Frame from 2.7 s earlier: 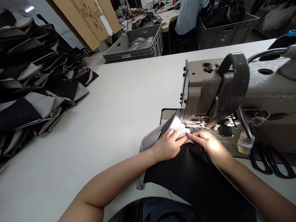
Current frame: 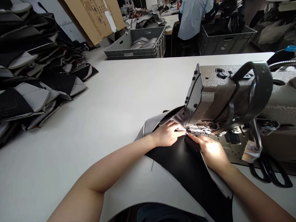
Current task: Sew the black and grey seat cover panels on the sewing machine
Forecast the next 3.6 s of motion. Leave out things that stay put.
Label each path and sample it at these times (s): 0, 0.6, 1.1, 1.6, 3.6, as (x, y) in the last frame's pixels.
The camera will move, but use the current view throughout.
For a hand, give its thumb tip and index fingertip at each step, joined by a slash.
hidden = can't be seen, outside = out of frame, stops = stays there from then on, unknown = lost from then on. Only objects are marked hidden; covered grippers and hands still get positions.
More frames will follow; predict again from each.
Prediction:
black and grey seat cover panel: (187, 159) (186, 160) (181, 157) (165, 184) (155, 178)
black-handled scissors: (267, 166) (267, 166) (267, 166) (267, 166) (208, 169)
left hand: (177, 134)/(186, 133) (173, 132)/(179, 133) (168, 150)/(170, 134) (164, 169)/(166, 158) (177, 148)/(175, 150)
right hand: (200, 146)/(189, 136) (200, 147)/(196, 144) (197, 150)/(193, 145) (182, 167)/(177, 164) (210, 166)/(204, 160)

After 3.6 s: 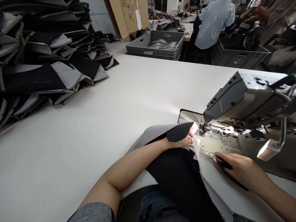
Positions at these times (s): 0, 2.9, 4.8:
black and grey seat cover panel: (173, 163) (151, 137) hidden
right hand: (222, 162)/(217, 156) (148, 139)/(144, 129) (48, 105)/(59, 103)

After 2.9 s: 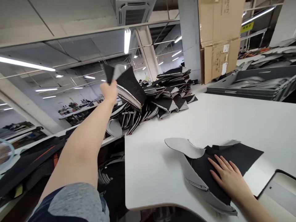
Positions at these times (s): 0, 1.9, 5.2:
bundle of black embroidered panels with grey tips: (129, 89) (154, 124) hidden
left hand: (128, 85)/(128, 91) (141, 126)/(144, 122) unknown
right hand: (212, 170)/(209, 158) (166, 119)/(168, 118) unknown

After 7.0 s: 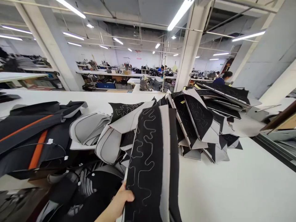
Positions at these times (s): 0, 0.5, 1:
bundle of black embroidered panels with grey tips: (153, 163) (168, 144) (181, 129)

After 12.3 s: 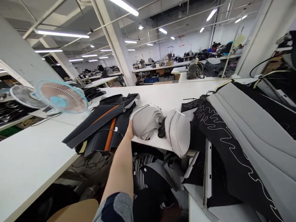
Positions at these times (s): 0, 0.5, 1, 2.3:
wide stack of rounded grey pieces: (146, 121) (154, 124) (155, 126) (155, 126)
left hand: (131, 119)/(136, 121) (148, 132)/(145, 130) outside unknown

